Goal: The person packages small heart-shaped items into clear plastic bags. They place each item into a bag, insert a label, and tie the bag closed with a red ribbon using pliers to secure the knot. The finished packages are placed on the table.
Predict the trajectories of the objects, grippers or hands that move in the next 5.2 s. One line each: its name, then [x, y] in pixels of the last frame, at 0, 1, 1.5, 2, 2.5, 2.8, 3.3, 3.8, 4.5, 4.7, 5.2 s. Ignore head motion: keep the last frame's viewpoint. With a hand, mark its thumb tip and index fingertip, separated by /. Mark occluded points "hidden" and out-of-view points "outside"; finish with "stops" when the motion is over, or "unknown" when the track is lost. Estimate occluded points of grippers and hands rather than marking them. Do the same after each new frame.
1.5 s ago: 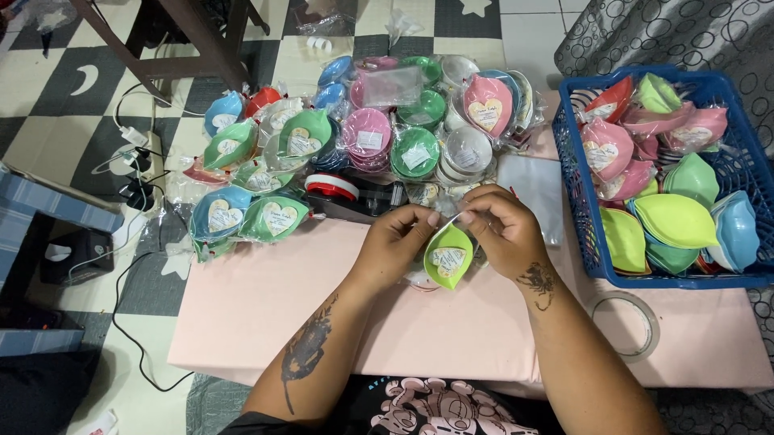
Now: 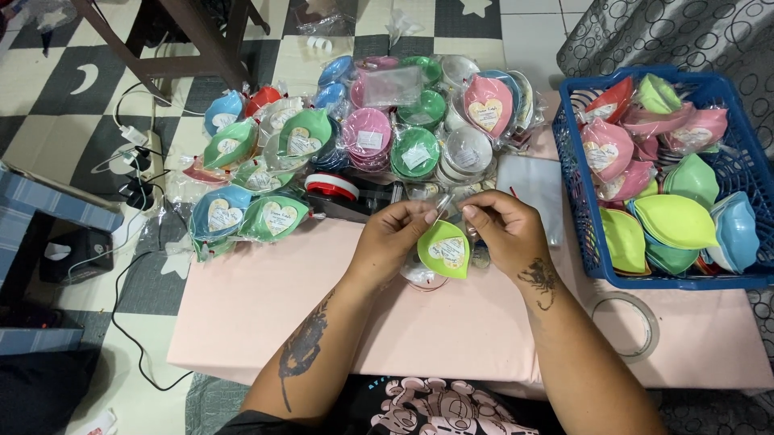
lime green leaf-shaped dish with heart label in clear bag: [444, 249] [438, 253] [436, 253] [440, 250] [438, 241] [432, 234] [435, 229] [437, 247] [442, 253] stops
left hand: [436, 213]/[436, 209] [431, 210]/[433, 212] [432, 212]/[433, 213] [436, 213]/[439, 214] [423, 204]/[428, 204] [409, 201]/[415, 199] [408, 197]/[417, 192] [426, 206]/[432, 206] [439, 214]/[444, 213] [438, 216]/[442, 215] [438, 210]/[444, 210]
right hand: [469, 204]/[463, 203] [459, 216]/[455, 209] [465, 211]/[458, 208] [465, 211]/[454, 210] [454, 224]/[458, 203] [459, 223]/[459, 204] [464, 210]/[461, 208] [466, 212]/[466, 193] [450, 223]/[452, 205] [459, 215]/[454, 211] [459, 214]/[456, 207]

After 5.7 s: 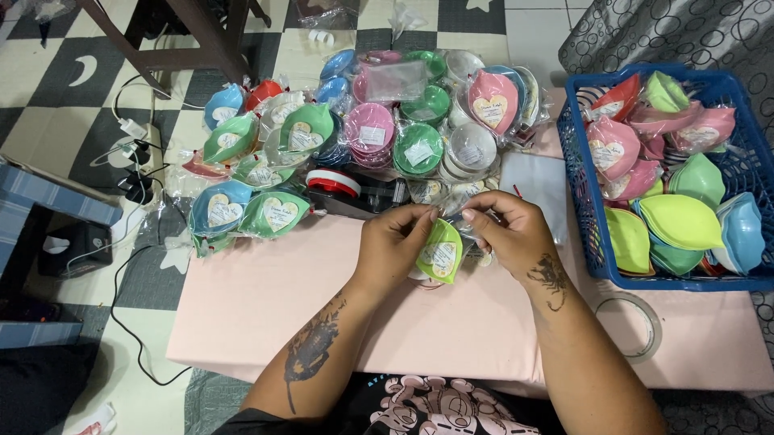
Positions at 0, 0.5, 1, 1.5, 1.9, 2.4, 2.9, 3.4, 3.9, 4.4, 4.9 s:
lime green leaf-shaped dish with heart label in clear bag: [440, 251] [443, 259] [445, 263] [439, 245] [443, 255] [445, 257] [440, 260] [444, 264] [444, 267] [438, 258] [438, 243]
left hand: [436, 211]/[440, 210] [439, 217]/[445, 215] [441, 222]/[448, 222] [424, 209]/[431, 206] [436, 215]/[444, 215] [438, 218]/[447, 219] [437, 218]/[445, 220] [440, 224]/[445, 225] [451, 238]/[447, 229] [457, 250]/[444, 227] [438, 233]/[449, 220]
right hand: [469, 213]/[468, 207] [471, 216]/[469, 201] [469, 212]/[469, 198] [463, 218]/[460, 213] [458, 225]/[460, 197] [459, 224]/[459, 217] [461, 222]/[460, 217] [458, 224]/[458, 217] [454, 224]/[461, 204] [460, 226]/[455, 221] [462, 227]/[463, 225]

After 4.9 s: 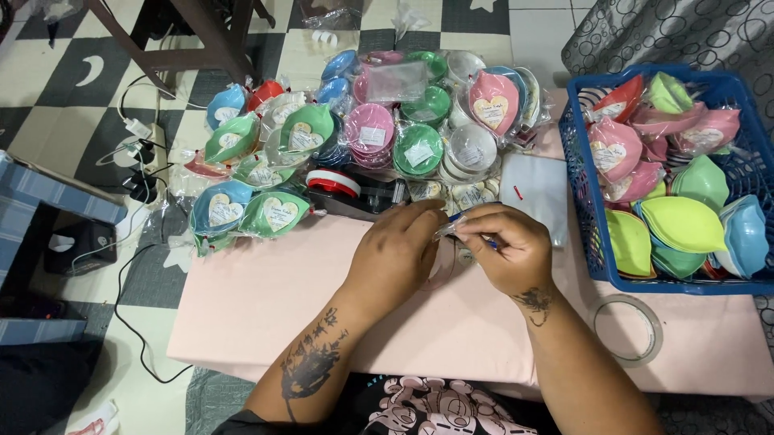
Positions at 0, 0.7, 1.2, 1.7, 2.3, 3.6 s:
lime green leaf-shaped dish with heart label in clear bag: [435, 244] [427, 242] [426, 245] [431, 244] [433, 243] [434, 226]
left hand: [436, 234]/[447, 222] [444, 240]/[443, 224] [448, 256]/[448, 226] [447, 258]/[442, 226] [451, 250]/[438, 227] [450, 237]/[453, 211]
right hand: [459, 229]/[460, 227] [457, 223]/[447, 235] [462, 226]/[456, 235] [495, 242]/[482, 217] [449, 232]/[450, 220] [482, 204]/[470, 204]

